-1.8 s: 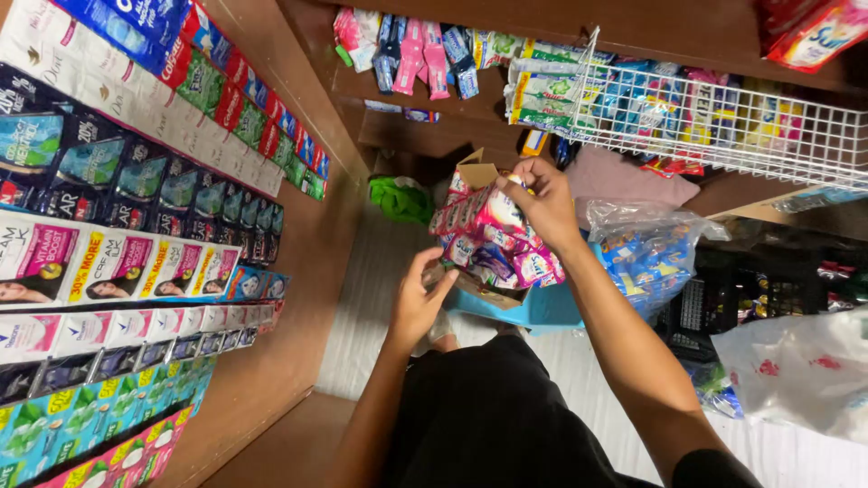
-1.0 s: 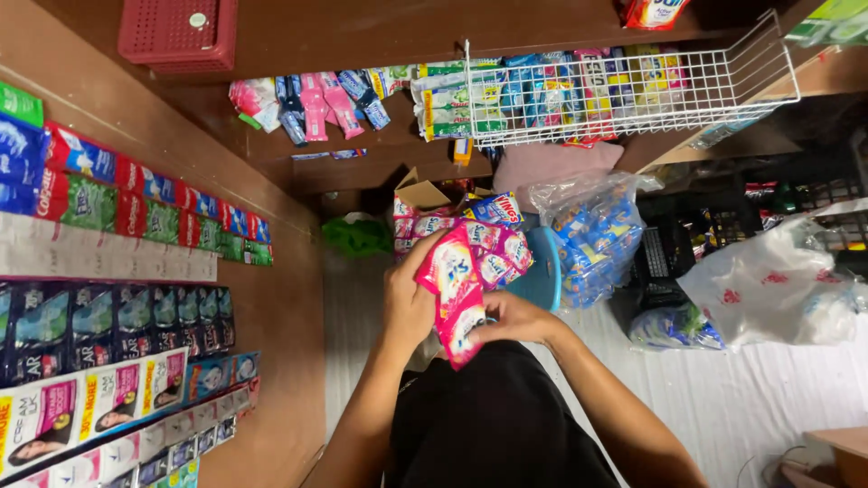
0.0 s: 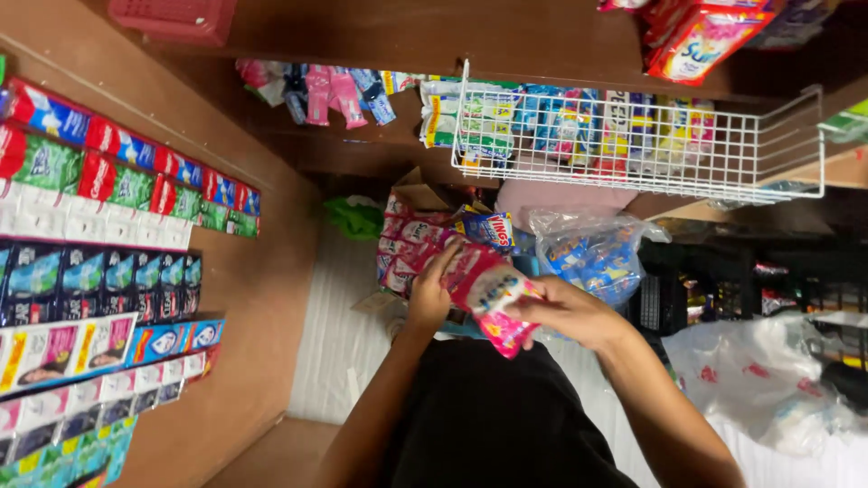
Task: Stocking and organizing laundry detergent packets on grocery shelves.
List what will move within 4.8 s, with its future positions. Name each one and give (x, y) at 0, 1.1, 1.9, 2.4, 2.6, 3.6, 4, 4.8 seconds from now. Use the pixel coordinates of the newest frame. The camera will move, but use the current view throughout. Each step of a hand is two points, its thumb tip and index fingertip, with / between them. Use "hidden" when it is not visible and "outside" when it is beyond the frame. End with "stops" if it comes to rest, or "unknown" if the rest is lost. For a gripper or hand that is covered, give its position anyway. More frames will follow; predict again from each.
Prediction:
strip of pink Surf detergent sachets: (491, 294) (499, 291) (596, 276) (619, 274) (621, 275) (615, 276) (558, 241) (499, 264)
left hand: (443, 279)/(456, 240) (475, 285)/(482, 253) (528, 248)/(521, 217) (576, 287)/(584, 266) (574, 278)/(579, 269) (570, 286)/(560, 279) (561, 292)/(556, 216) (465, 240)/(493, 211)
right hand: (509, 315)/(501, 320) (511, 284)/(502, 290) (666, 272)/(652, 238) (698, 268)/(681, 215) (699, 267)/(687, 216) (696, 262)/(688, 220) (571, 239)/(556, 236) (510, 292)/(494, 264)

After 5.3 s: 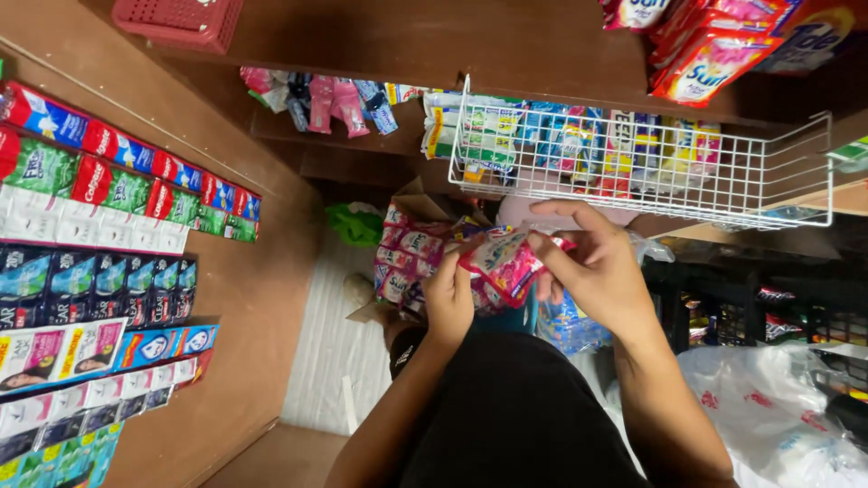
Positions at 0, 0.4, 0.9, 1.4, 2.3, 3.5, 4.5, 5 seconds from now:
strip of pink Surf detergent sachets: (510, 263) (487, 274) (495, 267) (503, 268) (447, 228) (508, 279) (503, 299) (482, 276)
left hand: (463, 260)/(472, 240) (437, 262)/(445, 242) (461, 271)/(483, 249) (465, 274)/(481, 247) (467, 235)/(468, 205) (481, 289)/(489, 257) (479, 279)/(505, 266) (453, 244)/(473, 235)
right hand: (532, 245)/(531, 216) (519, 270)/(509, 235) (518, 265)/(513, 246) (526, 263)/(528, 256) (495, 299)/(488, 244) (522, 256)/(508, 258) (519, 285)/(502, 271) (503, 286)/(490, 263)

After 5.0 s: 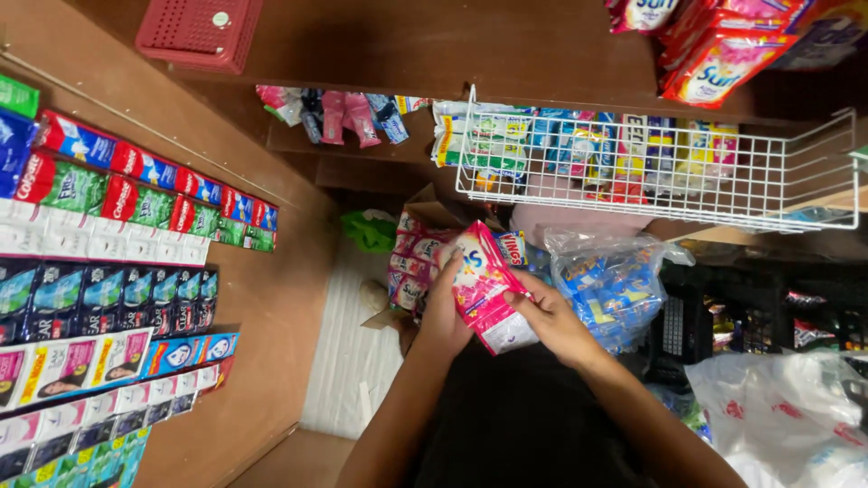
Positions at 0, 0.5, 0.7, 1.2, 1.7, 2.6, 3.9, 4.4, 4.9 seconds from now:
strip of pink Surf detergent sachets: (486, 287) (456, 272) (438, 255) (441, 262) (423, 255) (521, 251) (464, 266) (467, 272) (495, 259)
left hand: (457, 257)/(477, 247) (459, 253)/(427, 203) (385, 201)/(391, 186) (373, 212)/(383, 202) (346, 206)/(339, 187) (496, 277)/(522, 268) (434, 240)/(459, 229) (425, 228)/(445, 218) (456, 243)/(468, 217)
right hand: (507, 297)/(494, 274) (482, 337)/(471, 330) (500, 324)/(484, 319) (508, 332)/(499, 333) (519, 327)/(509, 314) (573, 173)/(566, 150) (500, 351)/(517, 281) (513, 359)/(496, 321) (516, 241)/(522, 222)

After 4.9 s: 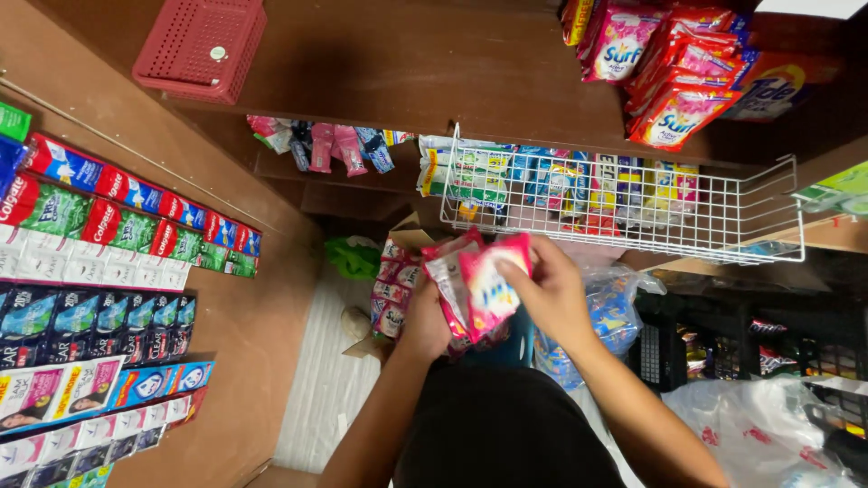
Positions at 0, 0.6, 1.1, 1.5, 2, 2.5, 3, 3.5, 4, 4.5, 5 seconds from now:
strip of pink Surf detergent sachets: (480, 285) (479, 284) (502, 306) (486, 311) (495, 292) (492, 292) (518, 276) (525, 324) (523, 318) (497, 311) (505, 324)
left hand: (442, 269)/(453, 244) (461, 275)/(483, 260) (456, 267)/(476, 256) (452, 261)/(464, 253) (475, 280)/(479, 261) (443, 277)/(479, 262) (480, 269)/(507, 264) (482, 308)/(494, 264) (508, 306)/(512, 287) (465, 290)/(480, 289) (497, 306)/(487, 285)
right hand: (501, 267)/(506, 249) (490, 287)/(503, 225) (541, 364)/(530, 321) (539, 388)/(501, 387) (509, 273)/(503, 263) (509, 284)/(533, 237) (521, 309)/(529, 283) (548, 318)/(546, 274) (524, 308)/(529, 277) (501, 333)/(527, 282) (533, 312)/(529, 301)

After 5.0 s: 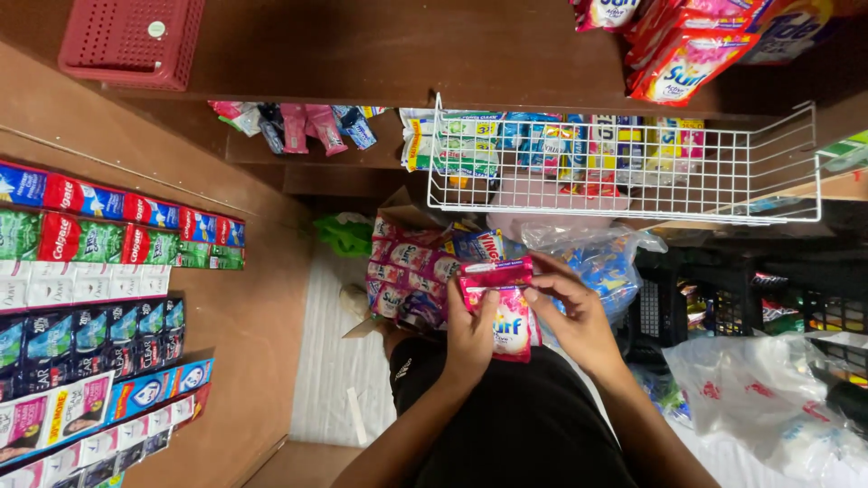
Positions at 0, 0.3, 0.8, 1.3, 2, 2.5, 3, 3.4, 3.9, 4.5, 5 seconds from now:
strip of pink Surf detergent sachets: (500, 309) (500, 307) (505, 315) (503, 314) (511, 313) (498, 291) (506, 233) (572, 43) (587, 26) (596, 26) (595, 31)
left hand: (491, 291)/(479, 268) (501, 297)/(481, 269) (495, 293)/(486, 272) (499, 298)/(482, 271) (510, 298)/(510, 281) (477, 270)/(494, 267) (530, 220)/(499, 192) (612, 23)/outside outside outside (628, 49)/outside
right hand: (530, 296)/(525, 283) (521, 305)/(507, 291) (526, 296)/(529, 285) (522, 291)/(523, 286) (518, 279)/(538, 254) (504, 309)/(523, 265) (554, 285)/(575, 243) (578, 263)/(600, 231) (617, 188)/(642, 169) (647, 81)/(693, 79) (660, 87)/(712, 72)

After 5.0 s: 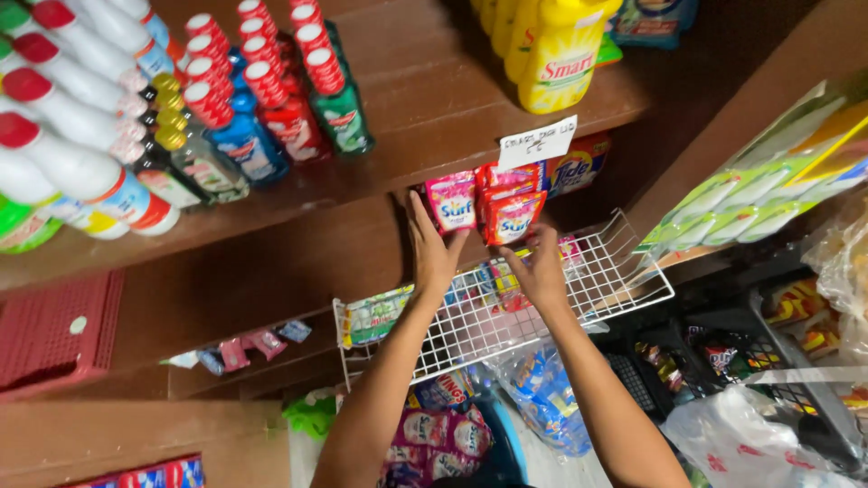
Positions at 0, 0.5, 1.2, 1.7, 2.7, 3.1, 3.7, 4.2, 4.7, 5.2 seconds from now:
left hand: (467, 234)/(412, 195) (426, 451)/(446, 416) (439, 478)/(429, 460) (423, 457)/(415, 437) (421, 478)/outside (421, 467)/(408, 459) (341, 432)/(332, 442) (357, 414)/(345, 427) (345, 427)/(347, 426) (340, 423)/(335, 425)
right hand: (504, 250)/(533, 227) (444, 483)/(422, 434) (467, 431)/(441, 432) (494, 478)/(486, 453) (500, 463)/(497, 469) (490, 465)/(485, 462) (451, 470)/(447, 467) outside outside outside

